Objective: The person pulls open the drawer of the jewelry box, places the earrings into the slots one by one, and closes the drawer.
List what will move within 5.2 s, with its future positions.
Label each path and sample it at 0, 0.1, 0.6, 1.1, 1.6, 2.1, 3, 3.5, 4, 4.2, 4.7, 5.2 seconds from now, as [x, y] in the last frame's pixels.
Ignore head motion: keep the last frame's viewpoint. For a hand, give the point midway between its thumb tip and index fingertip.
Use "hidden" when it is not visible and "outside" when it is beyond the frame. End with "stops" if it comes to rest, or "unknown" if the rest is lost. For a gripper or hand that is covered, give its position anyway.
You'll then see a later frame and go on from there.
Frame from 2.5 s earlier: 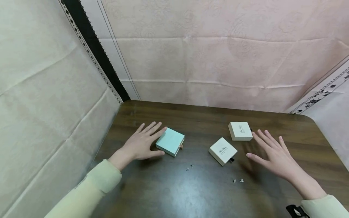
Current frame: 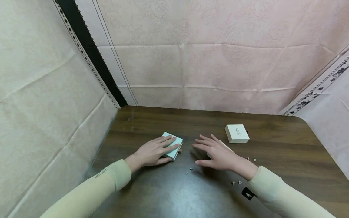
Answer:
light blue jewelry box with drawer: [171, 146] [171, 146] [171, 146] [170, 143] [167, 140] [166, 139] [166, 139] [166, 139] [166, 139] [166, 139] [168, 140] [170, 140]
left hand: [174, 152] [174, 152] [176, 152] [176, 148] [173, 144] stops
right hand: [193, 153] [192, 153] [188, 148] [184, 146] [180, 143] [177, 140] [176, 141] [175, 141] [177, 141] [179, 141] [183, 142] [187, 142]

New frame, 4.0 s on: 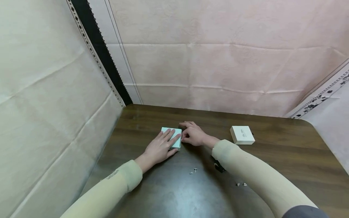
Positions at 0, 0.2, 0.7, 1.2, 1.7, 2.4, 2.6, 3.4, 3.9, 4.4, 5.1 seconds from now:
right hand: [182, 141] [183, 141] [188, 141] [192, 142] [193, 142] [195, 139] [197, 140] [199, 158] [199, 166] [195, 169] [195, 168]

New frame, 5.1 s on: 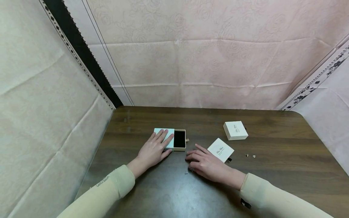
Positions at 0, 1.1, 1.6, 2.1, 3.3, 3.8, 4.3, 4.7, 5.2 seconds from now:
small silver stud earring: [191, 169] [194, 165] [194, 162] [195, 163] [190, 148] [184, 140] [182, 135] stops
right hand: [190, 169] [195, 165] [194, 160] [193, 162] [189, 148] [183, 140] [181, 135] stops

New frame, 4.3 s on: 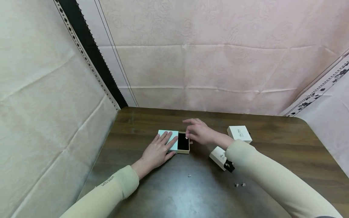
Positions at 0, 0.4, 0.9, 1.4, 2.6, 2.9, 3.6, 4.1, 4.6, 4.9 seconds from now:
right hand: [186, 137] [185, 136] [184, 138] [184, 137] [182, 138] [182, 138] [182, 138] [183, 137] [184, 138] [185, 145]

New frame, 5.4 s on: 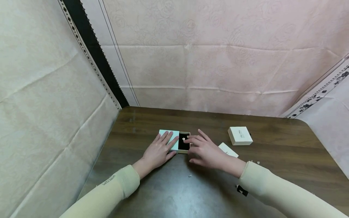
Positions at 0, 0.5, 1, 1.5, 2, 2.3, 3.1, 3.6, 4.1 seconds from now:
small silver stud earring: [190, 176] [190, 176] [190, 176] [189, 175] [189, 175] [190, 174] [191, 171] [190, 154] [187, 146]
right hand: [189, 159] [189, 170] [189, 176] [188, 176] [190, 175] [190, 175] [191, 171] [190, 155] [187, 146]

